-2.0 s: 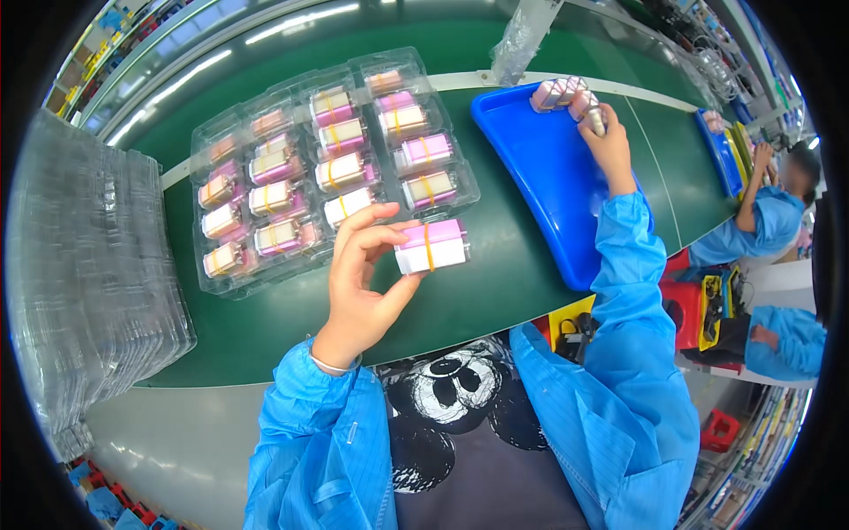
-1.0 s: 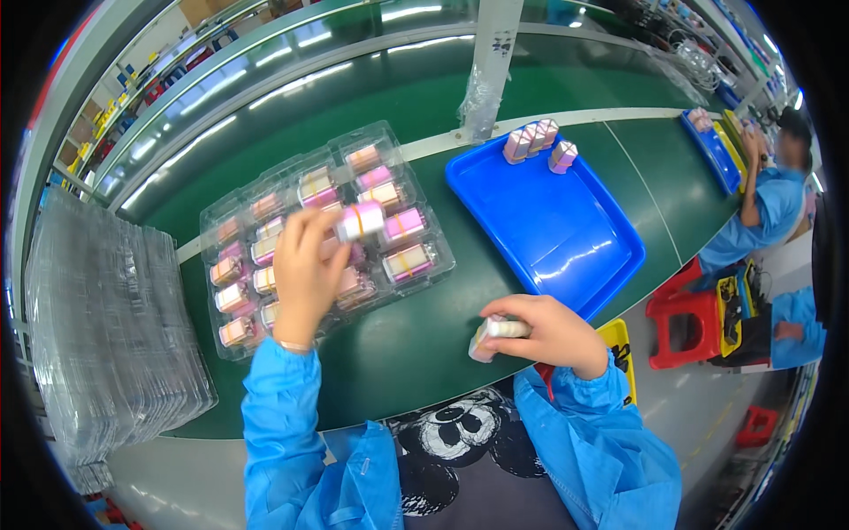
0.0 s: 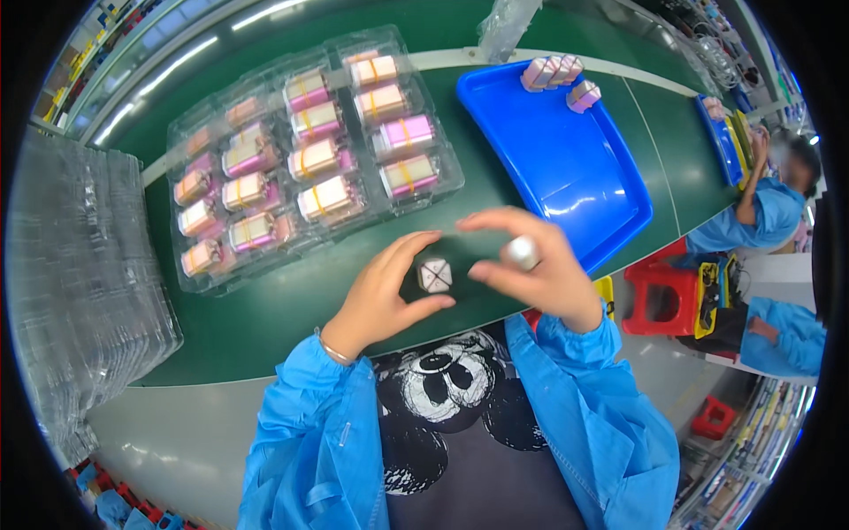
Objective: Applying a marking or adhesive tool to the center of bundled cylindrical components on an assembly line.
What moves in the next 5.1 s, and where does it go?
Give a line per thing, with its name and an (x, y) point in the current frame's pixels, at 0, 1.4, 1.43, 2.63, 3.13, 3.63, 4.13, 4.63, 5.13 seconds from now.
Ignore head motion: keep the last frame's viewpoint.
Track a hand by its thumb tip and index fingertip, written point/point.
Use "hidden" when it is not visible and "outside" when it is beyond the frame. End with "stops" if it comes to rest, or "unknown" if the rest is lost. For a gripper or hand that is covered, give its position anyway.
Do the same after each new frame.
pink and white rubber-banded bundle: (435, 274) (429, 285) (429, 286) (424, 293) (421, 294) (423, 295) (416, 295) (392, 280) (389, 273)
white-handled hand tool with metal tip: (519, 253) (501, 284) (500, 284) (480, 296) (495, 300) (480, 304) (488, 294) (469, 249) (440, 247)
left hand: (448, 298)/(438, 238) (450, 304)/(447, 262) (451, 304)/(446, 265) (447, 306)/(441, 277) (439, 308)/(442, 269) (438, 307)/(432, 285) (443, 304)/(433, 285) (427, 293)/(408, 270) (421, 281)/(401, 256)
right hand: (478, 272)/(470, 225) (491, 257)/(484, 292) (490, 258)/(483, 293) (452, 273)/(459, 306) (484, 276)/(475, 306) (449, 284)/(461, 310) (461, 272)/(461, 304) (445, 243)/(450, 267) (423, 248)/(421, 255)

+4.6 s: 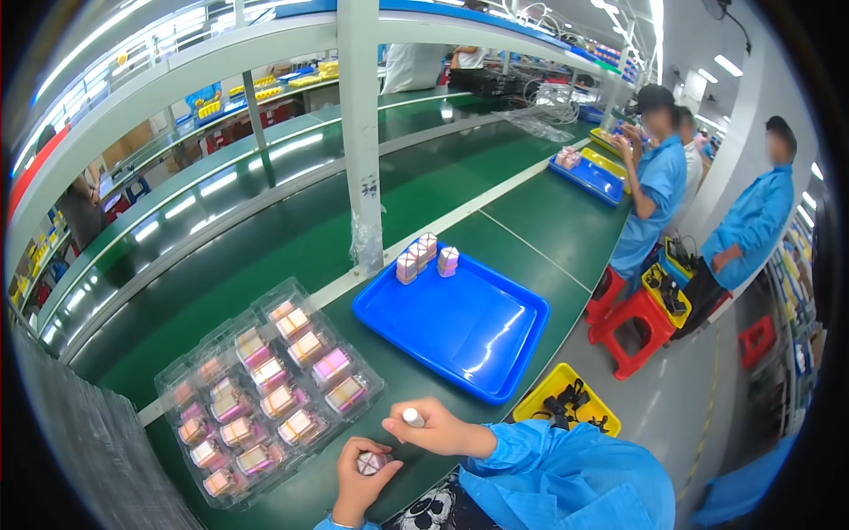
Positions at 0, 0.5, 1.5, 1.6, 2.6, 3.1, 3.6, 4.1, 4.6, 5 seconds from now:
pink and white rubber-banded bundle: (370, 464) (364, 460) (380, 472) (379, 472) (378, 450) (379, 448) (375, 446) (374, 435) (386, 450) (390, 450)
white-handled hand tool with metal tip: (407, 423) (389, 429) (384, 452) (384, 452) (393, 426) (398, 426) (401, 424) (403, 412) (396, 443) (429, 405)
left hand: (401, 462)/(378, 453) (391, 457)/(368, 445) (332, 444)/(360, 438) (333, 444)/(359, 438) (365, 443)/(375, 431) (364, 446)/(377, 434) (362, 447)/(373, 435) (380, 450)/(366, 431) (402, 457)/(373, 428) (406, 458)/(387, 436)
right hand: (387, 426)/(401, 439) (375, 435)/(380, 440) (378, 474)/(370, 458) (379, 477)/(368, 459) (377, 449)/(372, 430) (380, 452)/(369, 430) (382, 450)/(369, 427) (383, 437)/(373, 414) (397, 462)/(374, 443) (398, 417)/(390, 414)

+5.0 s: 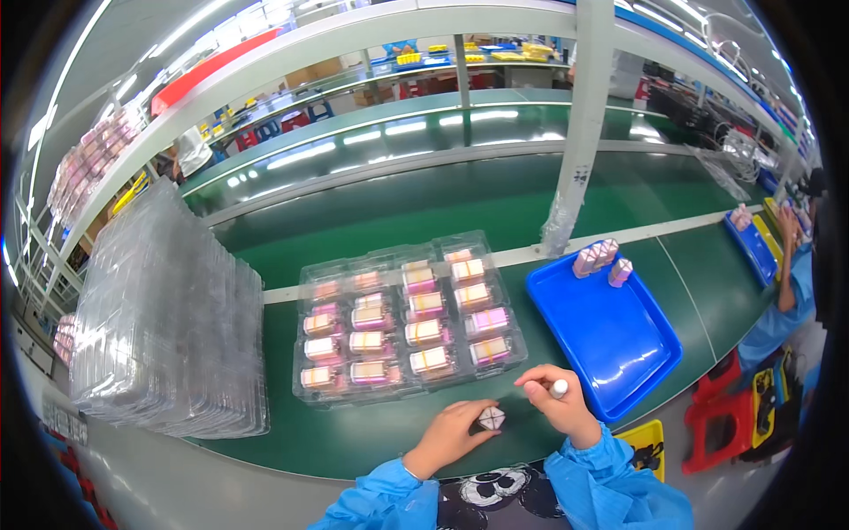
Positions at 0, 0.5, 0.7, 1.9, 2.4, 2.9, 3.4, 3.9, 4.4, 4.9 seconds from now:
white-handled hand tool with metal tip: (554, 391) (559, 405) (564, 413) (538, 420) (531, 418) (523, 419) (522, 421) (521, 423) (521, 426) (514, 435)
right hand: (524, 390)/(518, 384) (559, 393)/(543, 400) (564, 407)/(548, 412) (543, 415)/(526, 427) (542, 412)/(532, 426) (508, 413)/(513, 427) unknown

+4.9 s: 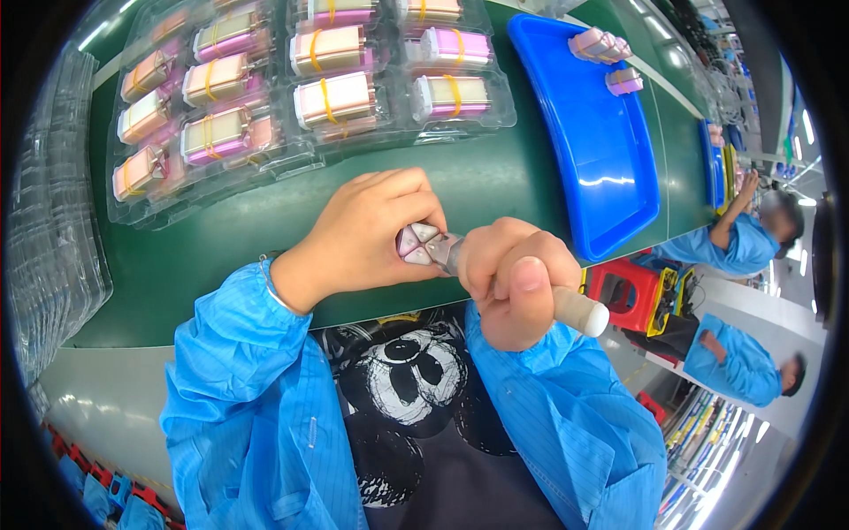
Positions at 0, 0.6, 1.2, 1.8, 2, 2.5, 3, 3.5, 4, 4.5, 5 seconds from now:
pink and white rubber-banded bundle: (418, 244) (414, 250) (416, 244) (379, 228) (381, 224) (443, 149) (446, 130) (469, 126) outside outside outside
pink and white rubber-banded bundle: (624, 81) (624, 81) (624, 81) (624, 81) (624, 81) (624, 81) (624, 81) (619, 81) (617, 96) (518, 171) (453, 207)
white-handled hand tool with metal tip: (520, 284) (533, 280) (538, 273) (456, 161) (442, 171) (539, 173) (582, 209) (628, 86) (630, 97) (554, 192) (617, 205)
left hand: (432, 262)/(438, 227) (428, 277)/(437, 236) (431, 277)/(432, 237) (296, 129)/(421, 163) (313, 123)/(412, 158) (372, 131)/(410, 144) (434, 165)/(426, 96) (421, 147)/(467, 114) outside (491, 84)/(486, 21) (467, 239)/(472, 184)
right hand: (513, 261)/(494, 287) (562, 265)/(524, 292) (576, 256)/(538, 284) (402, 173)/(387, 180) (391, 195)/(378, 181) (496, 187)/(495, 142) (534, 187)/(535, 179) (609, 87)/(632, 72) (609, 99)/(622, 87) (523, 204)/(532, 137) (602, 168)/(587, 158)

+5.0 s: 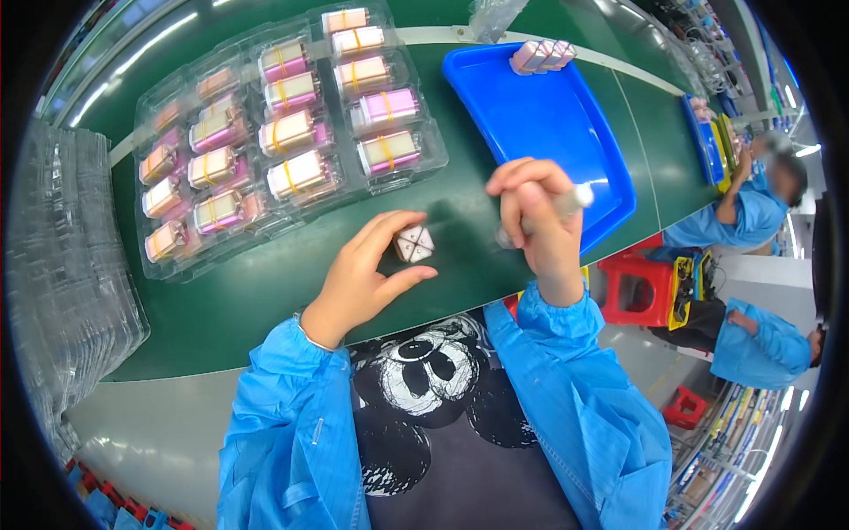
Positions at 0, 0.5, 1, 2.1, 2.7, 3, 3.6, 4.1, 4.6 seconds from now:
pink and white rubber-banded bundle: (413, 242) (420, 249) (419, 250) (413, 268) (411, 263) (406, 271) (410, 273) (393, 255) (368, 255)
white-handled hand tool with metal tip: (545, 216) (497, 240) (510, 239) (499, 263) (500, 262) (491, 271) (483, 274) (513, 244) (455, 216)
left hand: (427, 268)/(423, 221) (429, 271)/(428, 228) (428, 278)/(427, 223) (433, 288)/(435, 240) (427, 293)/(432, 229) (433, 289)/(433, 249) (428, 289)/(427, 257) (418, 275)/(418, 227) (302, 202)/(389, 209)
right hand: (522, 186)/(509, 180) (484, 223)/(476, 243) (531, 210)/(511, 237) (503, 240)/(491, 262) (496, 240)/(487, 265) (489, 250)/(479, 272) (461, 253)/(461, 276) (533, 205)/(516, 241) (408, 228)/(406, 231)

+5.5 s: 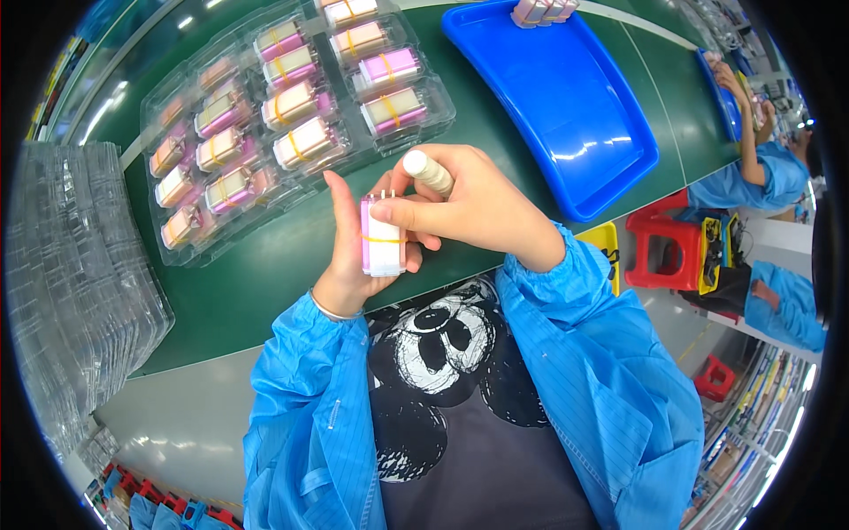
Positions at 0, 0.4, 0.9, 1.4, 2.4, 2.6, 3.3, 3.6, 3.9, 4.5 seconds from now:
pink and white rubber-banded bundle: (382, 235) (390, 229) (386, 225) (393, 237) (412, 196) (419, 192) (425, 168) (435, 167) (440, 169) (464, 159)
white-handled hand tool with metal tip: (430, 174) (438, 168) (447, 235) (444, 243) (495, 197) (493, 175) (511, 174) (520, 172) (534, 185) (544, 182)
left hand: (312, 175)/(420, 168) (321, 177)/(426, 186) (317, 185)/(416, 197) (325, 195)/(419, 201) (406, 201)/(396, 150) (395, 190)/(405, 152) (423, 208)/(352, 141) (419, 202)/(370, 158) (431, 206)/(386, 125) (457, 195)/(410, 124)
right hand: (383, 211)/(402, 207) (387, 209)/(407, 202) (413, 273)/(380, 187) (410, 266)/(381, 205) (443, 232)/(429, 150) (438, 194)/(433, 154) (458, 185)/(461, 150) (465, 190)/(471, 149) (477, 199)/(482, 156) (499, 177)/(499, 135)

